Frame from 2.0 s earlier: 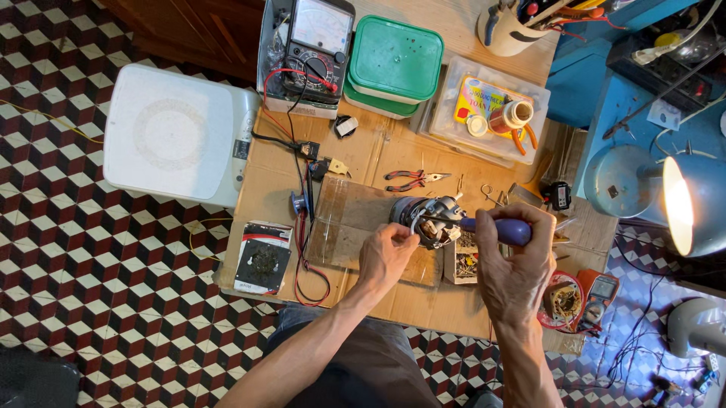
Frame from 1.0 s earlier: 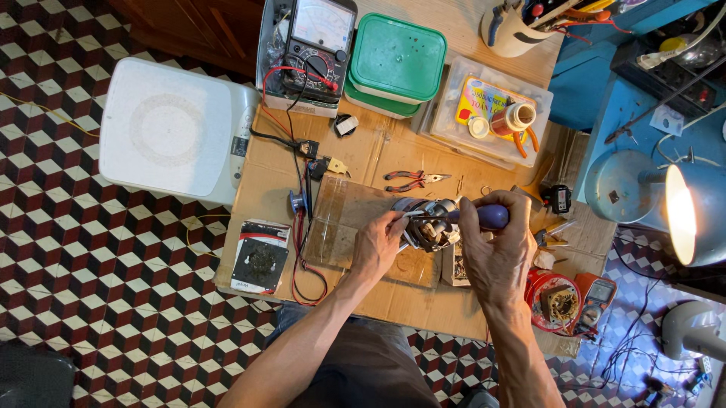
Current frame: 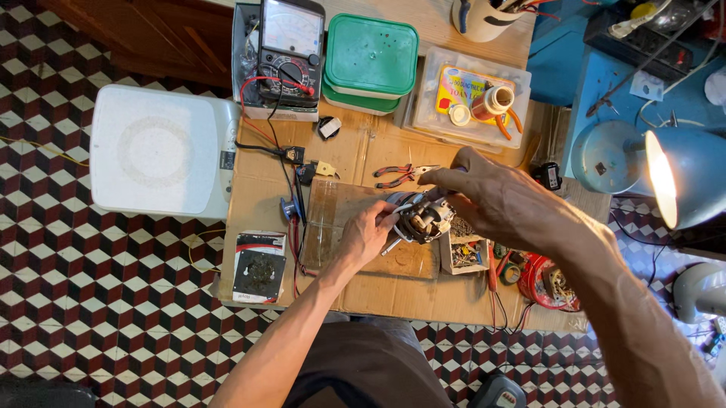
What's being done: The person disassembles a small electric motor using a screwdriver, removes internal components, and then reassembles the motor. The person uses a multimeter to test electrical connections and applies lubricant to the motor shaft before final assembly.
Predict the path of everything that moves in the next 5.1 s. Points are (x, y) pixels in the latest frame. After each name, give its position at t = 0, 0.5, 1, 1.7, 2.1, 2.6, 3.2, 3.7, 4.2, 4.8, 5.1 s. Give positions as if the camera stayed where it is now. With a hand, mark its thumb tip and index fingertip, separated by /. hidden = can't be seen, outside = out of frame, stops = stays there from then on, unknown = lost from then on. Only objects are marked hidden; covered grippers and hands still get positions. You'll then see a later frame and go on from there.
purple-handled screwdriver: (434, 194) (440, 194) (445, 166) hidden hidden hidden hidden hidden (450, 170) (483, 241) (489, 235)
left hand: (394, 216)/(394, 211) (420, 212)/(424, 198) (426, 197)/(423, 182) (424, 194)/(415, 181) (429, 197)/(429, 180) (422, 194)/(422, 181) (419, 195)/(420, 187) (424, 192)/(421, 180) (427, 196)/(421, 183) (375, 230)/(381, 196) (391, 232)/(394, 205)
right hand: (446, 201)/(428, 183) (440, 203)/(421, 180) (431, 177)/(428, 155) (420, 165)/(427, 161) (424, 172)/(424, 155) (426, 172)/(433, 150) (424, 168)/(423, 139) (433, 171)/(431, 138) (426, 170)/(435, 142) (477, 251)/(492, 231) (429, 217)/(466, 208)

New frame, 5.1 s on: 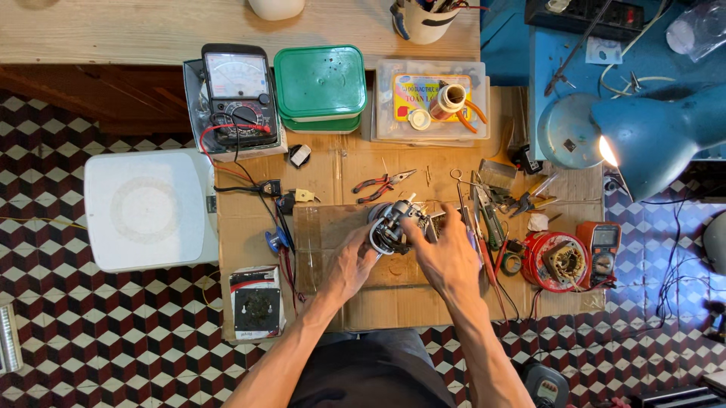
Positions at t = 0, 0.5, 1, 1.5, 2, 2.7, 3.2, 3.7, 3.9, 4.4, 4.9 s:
electric motor body with shaft and copper windings: (390, 231) (398, 226) (434, 247) (433, 277) (443, 273) (448, 270) (438, 266) (432, 278) (430, 280) (427, 281) (419, 287)
motor rear housing with gearbox: (408, 219) (418, 215) (473, 260) (476, 282) (481, 275) (488, 273) (478, 265) (474, 273) (471, 274) (467, 276) (462, 271)
left hand: (376, 247)/(376, 219) (385, 252)/(382, 222) (380, 248)/(391, 234) (459, 308)/(440, 257) (410, 276)/(416, 266) (420, 286)/(430, 301) (409, 297)/(400, 260) (451, 295)/(425, 250) (446, 290)/(423, 251) (440, 291)/(418, 251) (431, 290)/(407, 250)
right hand: (408, 227)/(447, 211) (403, 217)/(432, 215) (473, 263)/(475, 248) (476, 288)/(464, 248) (476, 271)/(468, 244) (488, 271)/(474, 243) (473, 268)/(472, 236) (456, 280)/(457, 247) stops

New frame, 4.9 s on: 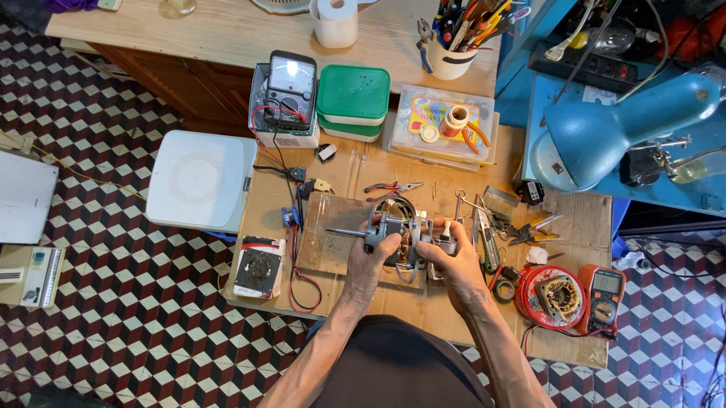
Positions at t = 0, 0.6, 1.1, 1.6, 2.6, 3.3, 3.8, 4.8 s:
electric motor body with shaft and copper windings: (386, 236) (377, 235) (369, 234) (359, 242) (350, 252) stops
motor rear housing with gearbox: (432, 239) (438, 239) (440, 234) (425, 202) (394, 216) stops
left hand: (395, 238)/(386, 216) (386, 235)/(377, 217) (374, 234)/(373, 223) (360, 238)/(365, 243) (351, 242)/(358, 254) stops
right hand: (423, 246)/(434, 226) (432, 239)/(437, 230) (440, 236)/(443, 223) (419, 215)/(432, 190) (380, 260)/(381, 244) (384, 261)/(380, 251) (385, 261)/(381, 252) (387, 264)/(387, 258)

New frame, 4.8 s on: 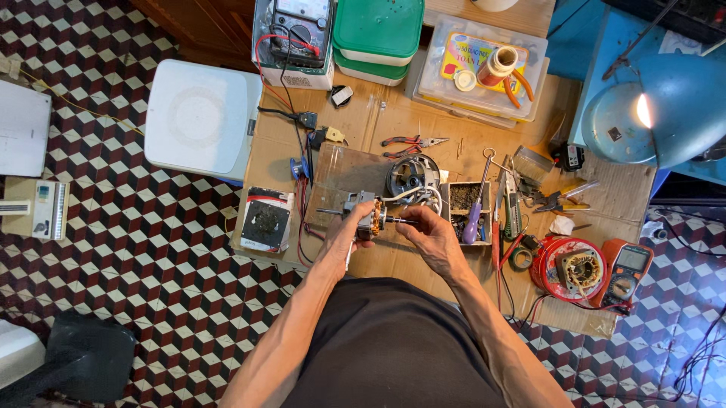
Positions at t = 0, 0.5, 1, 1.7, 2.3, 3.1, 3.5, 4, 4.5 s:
electric motor body with shaft and copper windings: (362, 215) (363, 215) (359, 212) (357, 209) (361, 208) (368, 204) (373, 200) (375, 188) (375, 188)
motor rear housing with gearbox: (414, 178) (414, 178) (414, 178) (414, 178) (414, 178) (418, 180) (428, 183) (438, 206) (433, 208)
left hand: (367, 205)/(371, 218) (367, 205)/(370, 220) (360, 204)/(365, 217) (361, 199)/(365, 211) (364, 198)/(367, 209) (377, 203)/(365, 197) (384, 203)/(364, 186) (390, 196)/(367, 172) (390, 195)/(370, 175)
right hand: (401, 228)/(401, 220) (419, 226)/(417, 220) (453, 226)/(449, 219) (426, 242)/(423, 241) (447, 234)/(444, 229) (429, 164)/(441, 188) (438, 179)/(448, 200) (451, 205)/(459, 200) (452, 204)/(441, 201)

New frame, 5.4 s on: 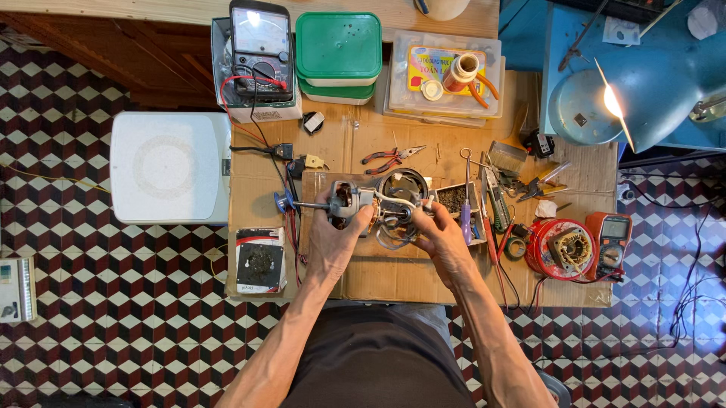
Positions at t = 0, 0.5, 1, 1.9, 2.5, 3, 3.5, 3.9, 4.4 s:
electric motor body with shaft and copper windings: (352, 206) (355, 205) (357, 206) (380, 203) (426, 212) (406, 206) (392, 204) stops
motor rear housing with gearbox: (406, 215) (405, 215) (404, 209) (424, 207) (475, 199) (462, 189) (446, 187) stops
clear oil bottle with green cap: (710, 109) (710, 109) (710, 109) (710, 109) outside (492, 292) (449, 272) (448, 269) (446, 266)
left hand: (371, 213)/(344, 190) (374, 210)/(348, 189) (366, 203)/(351, 190) (377, 195)/(380, 190) (417, 220)/(425, 211) (414, 206)/(401, 194) (398, 203)/(387, 190) stops
right hand: (417, 214)/(416, 203) (412, 209)/(413, 202) (416, 212)/(414, 195) (626, 239)/(606, 229) (724, 113)/outside (485, 300)/(477, 273) (441, 267)/(438, 273) (441, 262)/(433, 267) (438, 259)/(431, 264)

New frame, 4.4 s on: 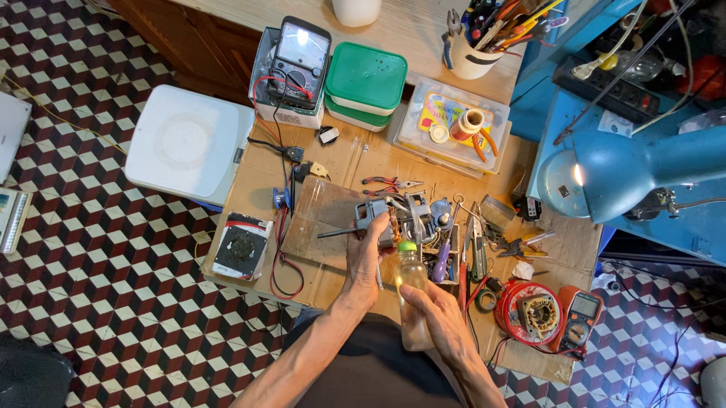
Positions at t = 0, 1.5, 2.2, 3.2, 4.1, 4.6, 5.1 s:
electric motor body with shaft and copper windings: (377, 223) (417, 236) (407, 224) (405, 220) (406, 214) stops
motor rear housing with gearbox: (428, 216) (468, 237) (455, 234) (453, 226) (458, 220) (460, 218) (450, 213)
clear oil bottle with green cap: (414, 295) (706, 195) stops
left hand: (380, 220)/(373, 215) (407, 227)/(428, 234) (409, 223)/(421, 223) (409, 224)/(417, 215) (412, 214)/(426, 215) (409, 216)/(422, 212) (408, 214)/(413, 200)
right hand: (408, 288)/(402, 295) (520, 264)/(521, 217) (470, 242)/(468, 223) (478, 214)/(466, 237) (484, 211)/(478, 229) (489, 205)/(481, 229) (477, 205)/(470, 224)

